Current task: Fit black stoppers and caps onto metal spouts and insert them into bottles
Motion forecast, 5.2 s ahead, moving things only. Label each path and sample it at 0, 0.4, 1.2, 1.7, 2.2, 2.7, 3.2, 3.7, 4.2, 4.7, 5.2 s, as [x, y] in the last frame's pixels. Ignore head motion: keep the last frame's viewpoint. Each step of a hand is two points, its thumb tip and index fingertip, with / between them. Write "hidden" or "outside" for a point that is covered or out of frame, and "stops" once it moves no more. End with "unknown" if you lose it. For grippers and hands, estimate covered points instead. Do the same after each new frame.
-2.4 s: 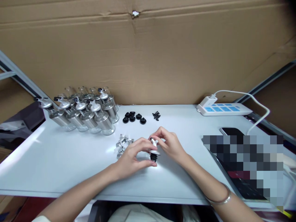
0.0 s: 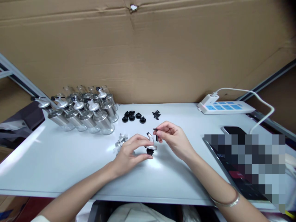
metal spout with black stopper: [151, 145] [152, 147] [152, 147] [149, 142] [148, 142] [148, 141] [148, 142] [148, 142] [148, 135] [149, 136] [153, 131]
black lever cap: [156, 133] [156, 129] [151, 135] [149, 131] [148, 131] [147, 131] [148, 132] [149, 133] [150, 126] [150, 127] [156, 122]
left hand: [152, 157]/[154, 145] [153, 157]/[157, 148] [152, 159]/[149, 131] [150, 155]/[146, 126] [149, 154]/[144, 126] [149, 153]/[145, 126] [150, 153]/[146, 127] [148, 150]/[148, 128] [145, 146]/[147, 133] [140, 145]/[139, 131] [89, 95]/[88, 92]
right hand: [156, 132]/[158, 131] [157, 131]/[158, 130] [152, 136]/[151, 136] [155, 139]/[147, 131] [149, 151]/[145, 130] [149, 148]/[145, 133] [152, 142]/[150, 141] [147, 147]/[149, 145] [150, 139]/[151, 136] [149, 139]/[151, 134] [155, 134]/[155, 130]

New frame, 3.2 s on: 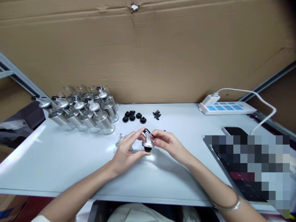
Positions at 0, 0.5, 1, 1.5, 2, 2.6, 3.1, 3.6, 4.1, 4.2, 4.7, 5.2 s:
metal spout with black stopper: [148, 142] [148, 142] [149, 136] [149, 137] [153, 132] [160, 129] [168, 122] [170, 121] [170, 125] [170, 125] [166, 125] [164, 131]
black lever cap: [148, 132] [149, 133] [151, 127] [150, 127] [156, 122] [164, 118] [172, 114] [175, 112] [176, 116] [176, 116] [170, 112] [170, 119]
glass bottle with steel sleeve: hidden hidden hidden hidden [91, 105] [84, 90] [107, 111] [158, 155] [156, 153] stops
left hand: [150, 153]/[147, 127] [148, 150]/[148, 128] [145, 146]/[147, 133] [140, 145]/[139, 131] [89, 95]/[88, 92] [81, 74]/[71, 70] unknown
right hand: [152, 142]/[150, 141] [147, 147]/[149, 145] [150, 140]/[151, 136] [149, 140]/[151, 135] [155, 134]/[155, 131] [162, 133]/[162, 129] [168, 126]/[169, 124] [172, 123]/[171, 122] [169, 127]/[172, 130] [170, 126]/[173, 131] [174, 128]/[163, 128] [169, 136]/[161, 129]

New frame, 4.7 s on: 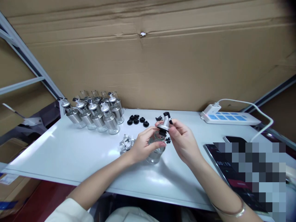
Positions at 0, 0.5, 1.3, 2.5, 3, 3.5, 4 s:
metal spout with black stopper: [164, 125] [162, 130] [160, 135] [158, 134] [158, 135] [158, 135] [160, 139]
black lever cap: [168, 115] [168, 121] [167, 130] [160, 128] [160, 130] [160, 128] [161, 131]
left hand: [167, 145]/[165, 137] [166, 144]/[167, 125] [166, 143]/[165, 136] [164, 142]/[161, 140] [165, 143]/[163, 138] [151, 124]/[166, 141] [156, 132]/[155, 143]
right hand: [170, 127]/[162, 129] [166, 134]/[160, 129] [164, 138]/[160, 132] [161, 133]/[161, 135] [161, 136]/[161, 136] [169, 130]/[156, 127] [163, 133]/[152, 136]

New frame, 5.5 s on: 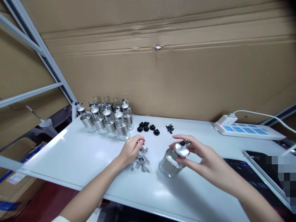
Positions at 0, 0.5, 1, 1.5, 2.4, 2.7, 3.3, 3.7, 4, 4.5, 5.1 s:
metal spout with black stopper: [182, 149] [185, 131] [134, 34] [107, 79] [112, 103] stops
black lever cap: [186, 142] [190, 123] [138, 3] [104, 71] [111, 93] [113, 99] stops
glass bottle with steel sleeve: [172, 163] [170, 148] [110, 76] [105, 100] [113, 115] [116, 111] stops
left hand: [142, 140]/[145, 144] [138, 139]/[140, 142] [138, 138]/[141, 140] [139, 139]/[142, 142] [133, 134]/[136, 136] [132, 132]/[135, 134] [138, 136]/[141, 137] [140, 138]/[142, 138] [141, 138]/[143, 139] [135, 135]/[137, 136] [145, 148]/[147, 140]
right hand: [177, 157]/[172, 139] [175, 142]/[176, 129] [116, 49]/[125, 30] [104, 88]/[104, 80] [111, 108]/[110, 102] [117, 91]/[116, 89] [153, 148]/[150, 148] [151, 149]/[147, 144] [149, 147]/[147, 147] [153, 147]/[150, 148] [152, 146]/[148, 146]

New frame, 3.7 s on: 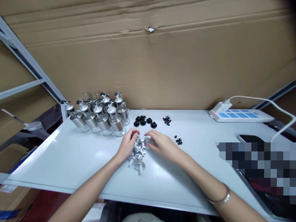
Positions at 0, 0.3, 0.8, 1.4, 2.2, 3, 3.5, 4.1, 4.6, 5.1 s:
bare metal spout: [144, 142] [144, 142] [146, 143] [147, 140] [155, 137] [159, 136] [161, 138] [161, 141] stops
left hand: [137, 133]/[139, 133] [137, 133]/[140, 134] [131, 131]/[134, 132] [143, 143]/[144, 135] [158, 141]/[155, 132] [158, 147]/[156, 135] [160, 150]/[162, 139] [159, 150]/[163, 142] stops
right hand: [149, 143]/[144, 138] [147, 141]/[144, 142] [151, 141]/[148, 142] [150, 140]/[146, 141] [155, 135]/[150, 136] [160, 134]/[157, 131] [161, 135]/[155, 131] [176, 124]/[172, 121] [177, 133]/[175, 135] [178, 135]/[174, 137]

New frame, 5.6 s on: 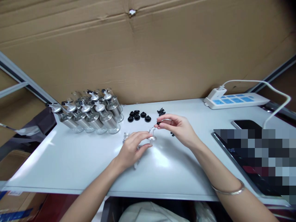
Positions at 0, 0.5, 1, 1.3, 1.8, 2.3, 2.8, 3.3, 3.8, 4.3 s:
small black spout cap: [159, 123] [157, 124] [160, 122] [155, 125] [155, 126] [157, 127] stops
right hand: [159, 124]/[158, 121] [158, 122]/[153, 122] [159, 123]/[164, 123] [155, 126]/[160, 128] [154, 127]/[159, 129] [156, 127]/[152, 126] [157, 129]/[157, 128] stops

